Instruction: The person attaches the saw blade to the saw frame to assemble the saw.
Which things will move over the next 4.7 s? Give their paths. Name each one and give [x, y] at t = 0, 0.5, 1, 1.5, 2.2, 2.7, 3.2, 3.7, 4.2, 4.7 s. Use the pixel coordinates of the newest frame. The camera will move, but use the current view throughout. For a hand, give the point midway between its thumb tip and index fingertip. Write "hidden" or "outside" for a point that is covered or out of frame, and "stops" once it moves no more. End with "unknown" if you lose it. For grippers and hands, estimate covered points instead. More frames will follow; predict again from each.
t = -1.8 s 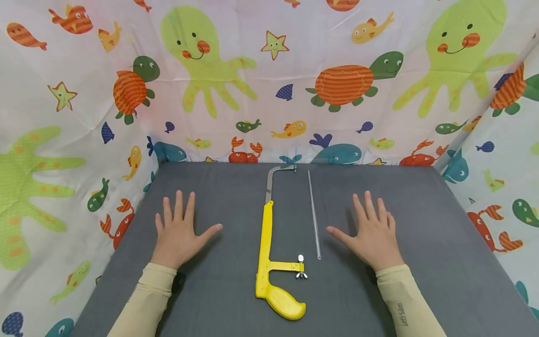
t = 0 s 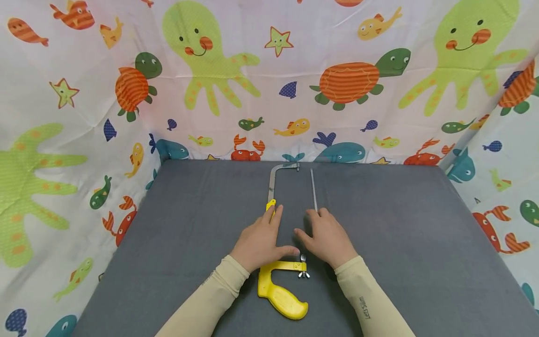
thin metal saw blade: [315, 202] [315, 202] [316, 206] [314, 204] [313, 204] [314, 203] [309, 206] [302, 201] stops
left hand: [291, 227] [283, 231] [279, 238] stops
right hand: [304, 222] [319, 228] [321, 233] [323, 231] [326, 232] [325, 230] [313, 222] [306, 218] stops

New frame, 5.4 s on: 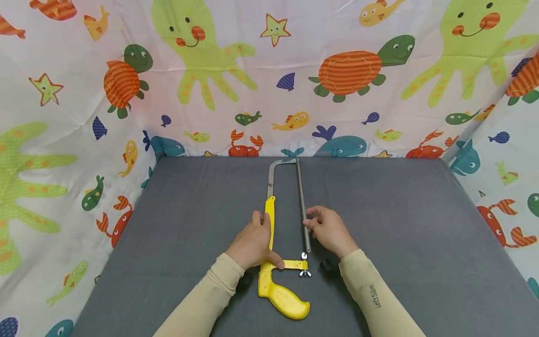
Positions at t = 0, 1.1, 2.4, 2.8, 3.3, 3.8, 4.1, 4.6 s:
right hand: [307, 216] [306, 217] [305, 219] [304, 221] [304, 221] [304, 222] [307, 227] [310, 263]

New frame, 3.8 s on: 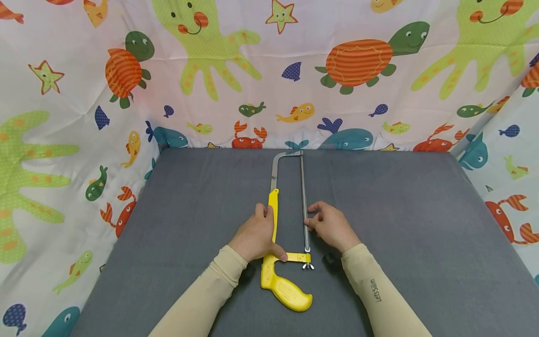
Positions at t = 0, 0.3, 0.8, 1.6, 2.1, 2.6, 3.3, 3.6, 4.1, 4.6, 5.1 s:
right hand: [308, 216] [311, 221] [313, 257] [313, 266] [309, 267] [308, 263] [311, 265] [312, 264] [314, 265] [313, 267] [309, 264]

